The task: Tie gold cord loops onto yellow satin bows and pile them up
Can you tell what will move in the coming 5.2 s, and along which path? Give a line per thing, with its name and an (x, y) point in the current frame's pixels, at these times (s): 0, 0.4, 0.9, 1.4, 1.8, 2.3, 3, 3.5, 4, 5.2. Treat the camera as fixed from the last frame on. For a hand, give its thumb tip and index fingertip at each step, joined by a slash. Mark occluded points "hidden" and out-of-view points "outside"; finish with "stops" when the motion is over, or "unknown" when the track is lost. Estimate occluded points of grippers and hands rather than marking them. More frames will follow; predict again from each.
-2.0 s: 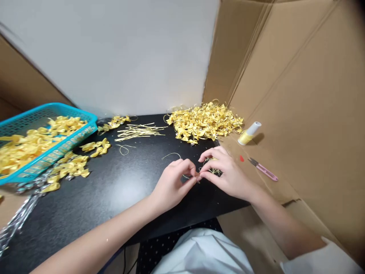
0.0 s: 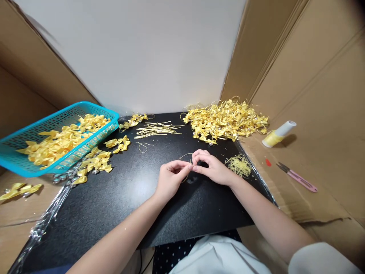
left hand: (195, 166)/(192, 169) (192, 166)/(190, 165) (193, 168)/(194, 167) (192, 164)/(189, 159) (192, 166)/(192, 166) (195, 167)/(193, 172) (195, 166)/(193, 170) (193, 166)/(193, 168) (192, 166)/(189, 163) (195, 169)/(190, 168)

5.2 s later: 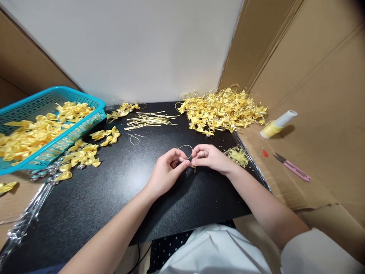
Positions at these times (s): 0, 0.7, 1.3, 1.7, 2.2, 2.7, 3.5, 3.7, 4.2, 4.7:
pink thread snips: (292, 167) (292, 167) (292, 167) (292, 167) (292, 167) (292, 167) (292, 167) (292, 167) (292, 167) (288, 160)
left hand: (191, 162)/(186, 160) (187, 160)/(182, 159) (177, 156)/(177, 158) (180, 158)/(183, 151) (191, 163)/(189, 169) (185, 156)/(182, 169) (185, 156)/(180, 168) (182, 154)/(178, 167) (185, 157)/(179, 168) (191, 161)/(186, 173)
right hand: (191, 165)/(194, 158) (194, 165)/(195, 159) (196, 164)/(198, 159) (196, 164)/(198, 157) (195, 162)/(196, 159) (196, 161)/(196, 158) (199, 156)/(201, 161) (200, 155)/(200, 157) (196, 154)/(199, 158) (263, 154)/(267, 149)

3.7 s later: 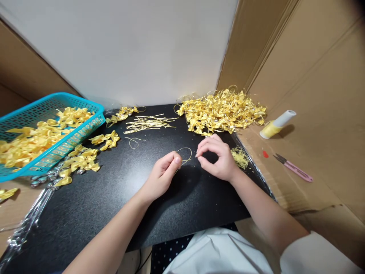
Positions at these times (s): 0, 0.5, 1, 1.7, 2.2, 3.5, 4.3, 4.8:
pink thread snips: (293, 167) (293, 167) (287, 161) (296, 168) (267, 179) (268, 179) (286, 171) (286, 171)
gold cord: (190, 152) (190, 152) (191, 152) (197, 156) (199, 154) (200, 155) (203, 178) (196, 182)
left hand: (180, 158)/(176, 170) (183, 160)/(177, 172) (189, 165)/(184, 177) (241, 170)/(236, 179) (250, 169)/(241, 179) (250, 169)/(242, 178) (277, 259)/(263, 257) outside/(218, 272)
right hand: (198, 158)/(199, 160) (194, 157)/(197, 161) (263, 155)/(267, 149) (288, 168)/(281, 167) (265, 175)/(253, 180) (266, 175)/(253, 179) (213, 170)/(209, 185) (196, 123)/(200, 127)

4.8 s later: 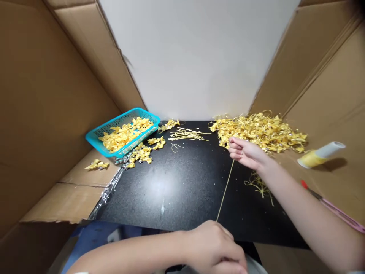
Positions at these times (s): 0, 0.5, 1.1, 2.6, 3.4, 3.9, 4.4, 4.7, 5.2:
gold cord: (226, 188) (222, 182) (218, 193) stops
yellow satin bow: hidden hidden (196, 161) (212, 168) (213, 166) (215, 170) (214, 170) (212, 164) (211, 164)
left hand: outside (169, 165)/(167, 159) (192, 159)/(189, 163) (216, 173)/(213, 162) (213, 169)/(212, 163) (215, 173)/(216, 164) (213, 171)/(212, 160) (212, 169)/(209, 168) (215, 170)/(212, 166)
right hand: (230, 139)/(234, 142) (250, 138)/(250, 140) (219, 165)/(218, 169) (221, 171)/(220, 174) (220, 172)/(218, 174) (220, 175)/(218, 179) (221, 174)/(218, 177) (221, 173)/(219, 175) (221, 172)/(219, 174)

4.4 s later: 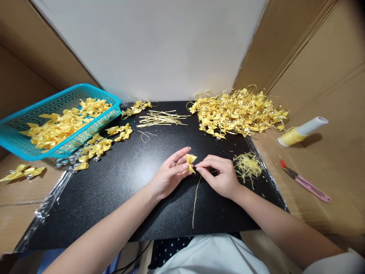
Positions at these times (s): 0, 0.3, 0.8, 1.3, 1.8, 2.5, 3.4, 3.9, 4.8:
left hand: (189, 165)/(188, 151) (188, 162)/(184, 161) (191, 164)/(188, 159) (192, 171)/(193, 157) (190, 168)/(192, 158) stops

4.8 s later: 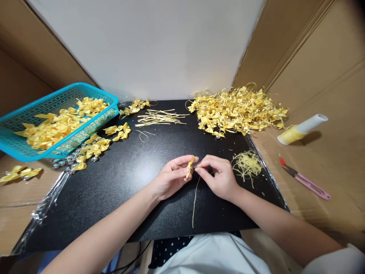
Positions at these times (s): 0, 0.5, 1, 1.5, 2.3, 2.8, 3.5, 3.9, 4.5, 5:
gold cord: (196, 193) (196, 194) (195, 194) (195, 194) (200, 176) (212, 157) (238, 166) (217, 189) (241, 177) (246, 180)
yellow satin bow: (190, 167) (192, 170) (192, 170) (192, 166) (194, 166) (194, 169) (180, 164) (173, 163) (173, 163) hidden
small silver bell: hidden hidden hidden hidden hidden hidden hidden hidden (157, 157) (189, 154)
left hand: (190, 171)/(192, 159) (193, 175)/(194, 163) (193, 175)/(194, 163) (194, 171)/(195, 158) (199, 172)/(200, 161) (196, 172)/(199, 162) (178, 166)/(188, 159) (116, 156)/(116, 153) (152, 157)/(156, 155) (187, 156)/(189, 153)
right hand: (197, 169)/(196, 174) (192, 172)/(194, 177) (191, 171)/(194, 176) (195, 167)/(195, 170) (231, 138)/(226, 143) (271, 99)/(273, 99) unknown

